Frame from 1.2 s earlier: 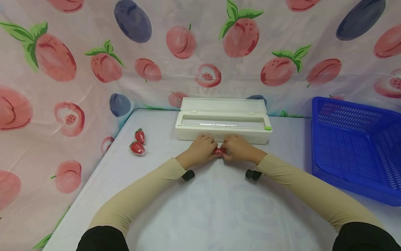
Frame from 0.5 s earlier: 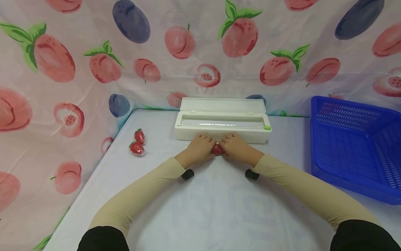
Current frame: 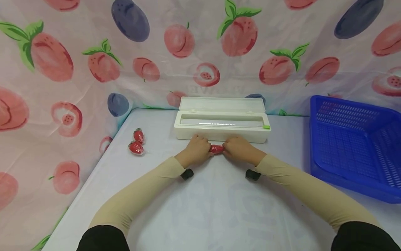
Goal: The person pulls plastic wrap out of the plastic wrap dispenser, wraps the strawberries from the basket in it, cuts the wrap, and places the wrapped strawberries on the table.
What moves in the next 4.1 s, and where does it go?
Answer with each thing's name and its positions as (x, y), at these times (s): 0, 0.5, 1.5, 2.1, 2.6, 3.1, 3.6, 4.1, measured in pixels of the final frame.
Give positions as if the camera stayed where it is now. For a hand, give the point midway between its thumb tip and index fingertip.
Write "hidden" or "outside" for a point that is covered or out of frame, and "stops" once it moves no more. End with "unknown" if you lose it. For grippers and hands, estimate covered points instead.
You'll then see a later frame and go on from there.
red strawberry in clear plastic wrap: (216, 149) (215, 147) (225, 142) (226, 139) (217, 142) (208, 147) (193, 147) (170, 149)
left hand: (212, 152) (210, 148) (213, 144) (215, 148) (216, 142) (206, 146) (192, 146) (169, 151)
right hand: (226, 151) (224, 148) (225, 143) (225, 141) (219, 142) (208, 149) (193, 147) (174, 150)

